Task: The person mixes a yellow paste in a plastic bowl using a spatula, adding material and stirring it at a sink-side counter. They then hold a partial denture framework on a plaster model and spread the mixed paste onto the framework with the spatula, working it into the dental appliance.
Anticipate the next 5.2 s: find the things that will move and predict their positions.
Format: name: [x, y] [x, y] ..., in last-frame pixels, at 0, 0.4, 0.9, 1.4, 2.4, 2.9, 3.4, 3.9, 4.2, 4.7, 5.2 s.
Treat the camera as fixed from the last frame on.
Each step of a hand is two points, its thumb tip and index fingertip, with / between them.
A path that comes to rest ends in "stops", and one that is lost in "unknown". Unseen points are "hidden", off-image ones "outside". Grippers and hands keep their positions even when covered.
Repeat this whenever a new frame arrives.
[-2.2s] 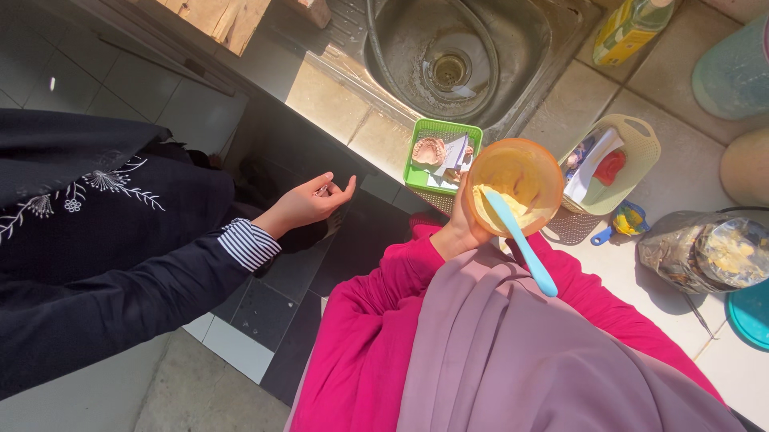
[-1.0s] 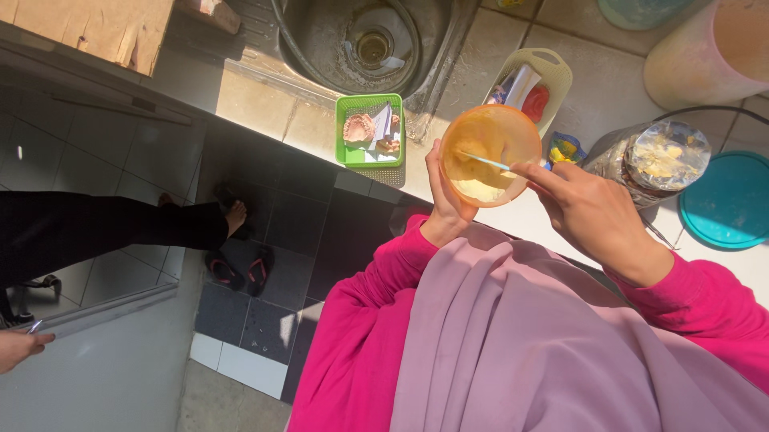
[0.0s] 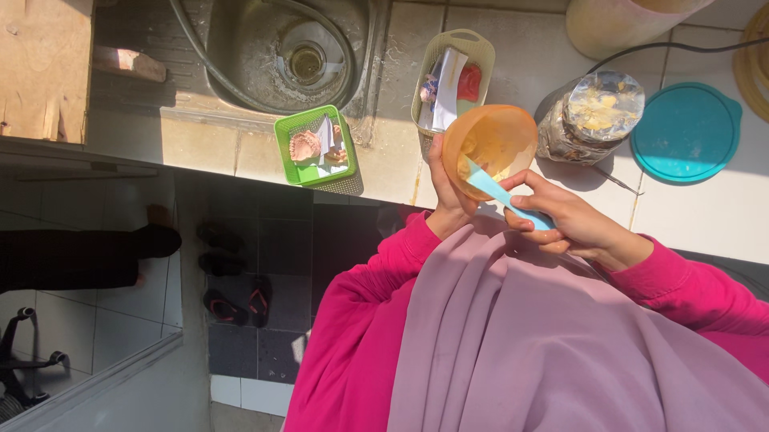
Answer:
orange plastic mixing bowl: [489, 152] [505, 156] [520, 145] [517, 147] [520, 180] [494, 161] [484, 164] [489, 169] [487, 167] [492, 162] [487, 167]
light blue spatula: [505, 198] [541, 152] [547, 187] [534, 167] [549, 163] [525, 198] [503, 166] [502, 163] [525, 165] [521, 154] [501, 183]
left hand: [433, 136]/[473, 122] [451, 133]/[494, 122] [470, 115]/[515, 111] [474, 118]/[512, 115] [489, 138]/[523, 145] [452, 127]/[494, 131] [456, 127]/[493, 140] [463, 123]/[498, 140] [456, 124]/[491, 134] [456, 114]/[499, 128] [455, 126]/[495, 141]
right hand: [518, 193]/[500, 189] [570, 174]/[540, 150] [562, 192]/[544, 174] [573, 190]/[545, 159] [581, 179]/[537, 167] [535, 204]/[526, 191] [516, 196]/[509, 170] [520, 192]/[505, 165] [548, 182]/[539, 161] [525, 193]/[524, 162] [521, 211]/[510, 179]

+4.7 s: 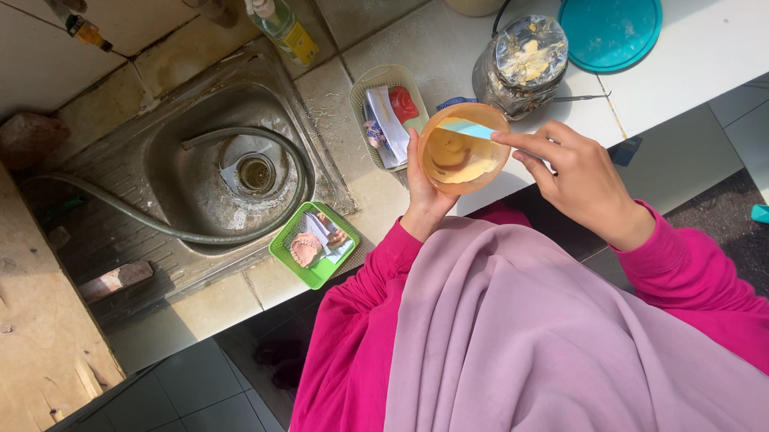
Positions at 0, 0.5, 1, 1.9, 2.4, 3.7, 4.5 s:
orange plastic mixing bowl: [464, 149] [463, 154] [479, 146] [478, 140] [484, 131] [505, 151] [491, 159]
light blue spatula: [489, 134] [488, 166] [506, 171] [525, 160] [525, 118] [546, 163] [508, 140]
left hand: [407, 131]/[449, 116] [412, 141]/[453, 128] [428, 136]/[473, 125] [424, 138]/[459, 117] [430, 125]/[472, 110] [454, 162]/[476, 136] [443, 166]/[441, 158]
right hand: [516, 163]/[497, 140] [521, 178]/[494, 159] [537, 185]/[509, 165] [540, 166]/[522, 154] [549, 134]/[527, 114] [559, 155]/[539, 159] [538, 148]/[516, 143]

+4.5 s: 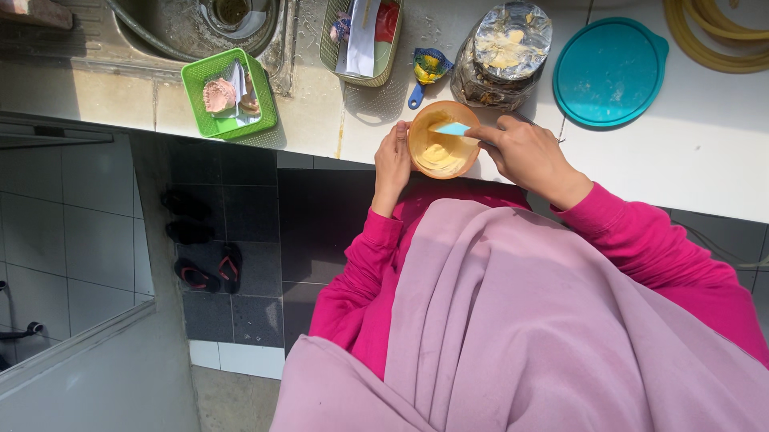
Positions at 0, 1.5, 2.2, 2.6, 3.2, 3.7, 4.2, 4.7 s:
light blue spatula: [465, 131] [454, 113] [468, 141] [458, 144] [460, 153] [459, 158] [474, 145] [468, 99]
left hand: [402, 119]/[411, 117] outside/[320, 423] outside outside [403, 130]/[411, 121] [410, 124]/[422, 119] [416, 124]/[430, 115] [393, 114]/[429, 105]
right hand: [485, 155]/[470, 138] [469, 122]/[458, 110] [475, 147]/[470, 136] [466, 150]/[466, 140] [467, 160]/[467, 148] [477, 169]/[464, 154] [491, 163]/[479, 145] [502, 120]/[476, 99]

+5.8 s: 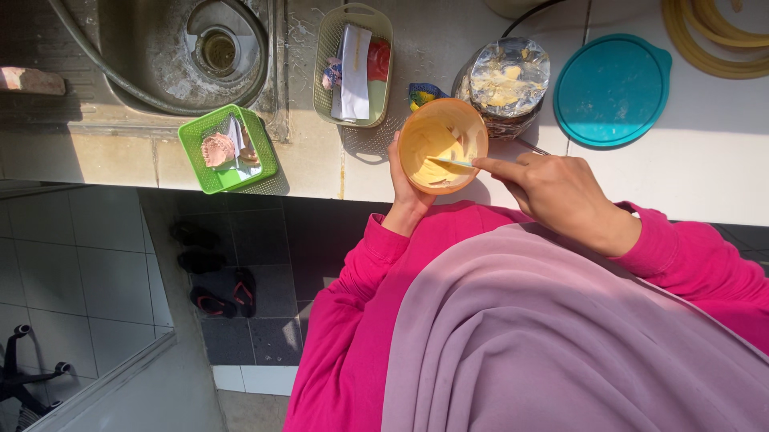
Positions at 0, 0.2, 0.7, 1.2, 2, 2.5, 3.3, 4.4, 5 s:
orange plastic mixing bowl: [442, 146] [437, 147] [443, 156] [455, 171] [442, 157] [451, 153] [467, 137] [467, 126] [471, 140]
light blue spatula: [469, 164] [469, 149] [467, 153] [472, 126] [468, 133] [473, 165] [501, 131] [501, 109] [497, 109]
left hand: [394, 135]/[426, 118] [393, 135]/[424, 119] [399, 141]/[434, 130] [416, 134]/[452, 137] [397, 134]/[435, 123] [403, 127]/[448, 118] [418, 110]/[462, 102] [414, 100]/[461, 89] [418, 108]/[464, 102]
right hand: [500, 176]/[474, 152] [504, 174]/[474, 148] [501, 179]/[473, 154] [517, 131]/[468, 125] [498, 155]/[474, 136] [506, 175]/[476, 155] [532, 159]/[501, 133] [529, 139]/[507, 112] [535, 135]/[500, 114]

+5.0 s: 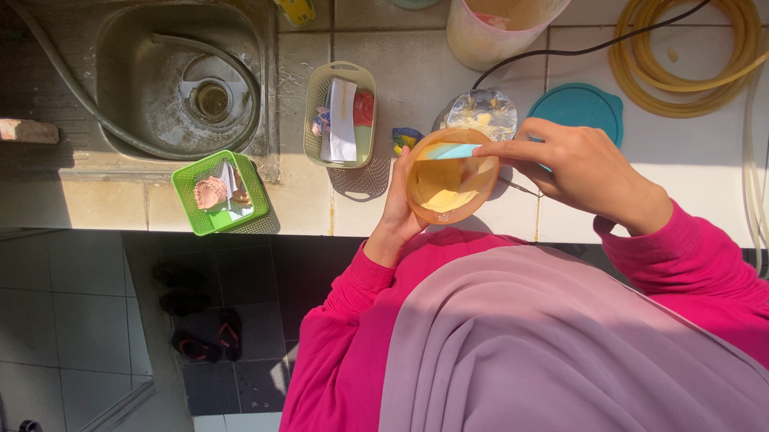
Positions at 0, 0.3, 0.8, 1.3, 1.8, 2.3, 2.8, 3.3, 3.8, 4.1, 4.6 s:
orange plastic mixing bowl: [452, 176] [453, 178] [447, 176] [439, 176] [424, 165] [438, 204] [450, 205] [432, 186] [423, 172] [420, 184] [425, 177]
light blue spatula: [473, 150] [474, 148] [477, 165] [480, 151] [441, 212] [458, 192] [449, 182] [469, 164] [442, 176] [436, 188] [438, 196]
left hand: [401, 148]/[444, 142] [405, 148]/[449, 146] [400, 150]/[439, 144] [396, 159]/[430, 146] [376, 155]/[417, 138] [406, 168]/[450, 177] [411, 169]/[457, 180] [392, 161]/[434, 159] [375, 155]/[416, 143] [373, 157]/[413, 145] [376, 156]/[420, 146]
right hand: [509, 173]/[476, 155] [517, 163]/[480, 151] [514, 169]/[484, 155] [514, 172]/[489, 151] [454, 212]/[439, 203] [493, 194]/[461, 186] [495, 189]/[458, 180] [510, 181]/[473, 161] [465, 203]/[450, 178] [469, 213]/[447, 186] [473, 220]/[449, 191]

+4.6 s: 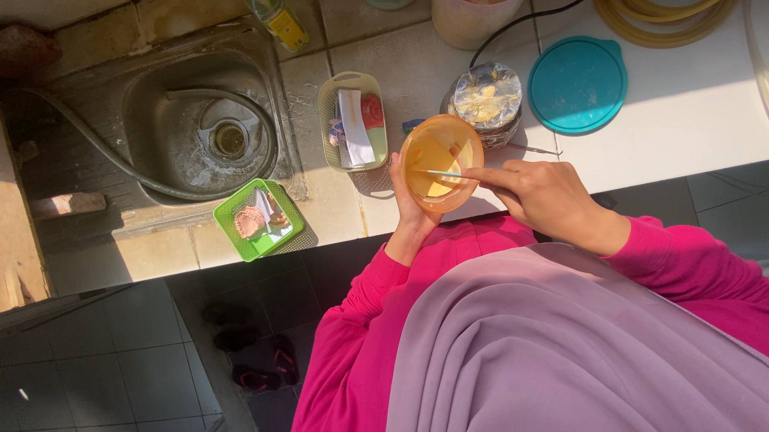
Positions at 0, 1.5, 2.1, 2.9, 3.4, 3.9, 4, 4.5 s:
orange plastic mixing bowl: [441, 163] [459, 148] [485, 114] [482, 122] stops
light blue spatula: [460, 175] [494, 142] [527, 124] [528, 112] [522, 113] [520, 126] [525, 121] [533, 107]
left hand: [391, 154]/[430, 135] [400, 141]/[455, 123] [437, 101]/[495, 99] [437, 111]/[490, 106] [436, 113]/[487, 107] [437, 113]/[489, 108] [437, 114]/[487, 108] [426, 122]/[485, 121]
right hand: [499, 191]/[469, 168] [512, 158]/[513, 143] [531, 132]/[536, 124] [532, 121]/[536, 112] [531, 121]/[533, 112] [538, 142]/[527, 126] [536, 141]/[529, 128] [541, 110]/[544, 104]

